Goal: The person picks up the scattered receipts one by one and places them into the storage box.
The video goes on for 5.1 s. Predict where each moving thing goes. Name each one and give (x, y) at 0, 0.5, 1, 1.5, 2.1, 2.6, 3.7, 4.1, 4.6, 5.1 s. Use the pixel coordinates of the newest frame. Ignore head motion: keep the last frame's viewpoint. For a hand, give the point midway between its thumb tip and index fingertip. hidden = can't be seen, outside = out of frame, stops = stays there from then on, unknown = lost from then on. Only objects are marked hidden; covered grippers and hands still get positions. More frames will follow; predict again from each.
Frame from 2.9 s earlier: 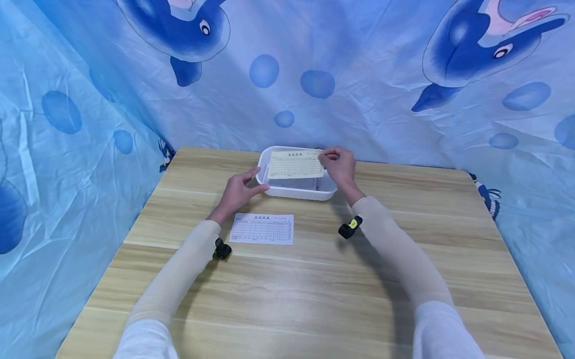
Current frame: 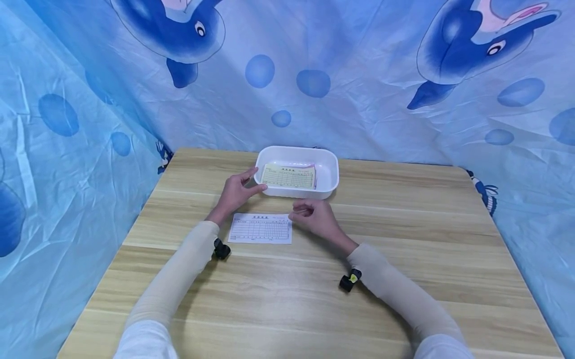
white paper receipt: (261, 228) (261, 228) (261, 229) (263, 227) (272, 222) (281, 220) (290, 168) (296, 159) (292, 163) (289, 167)
right hand: (286, 213) (282, 218) (281, 221) (282, 220) (291, 213) (301, 205) (314, 158) (318, 149) (312, 152) (308, 158)

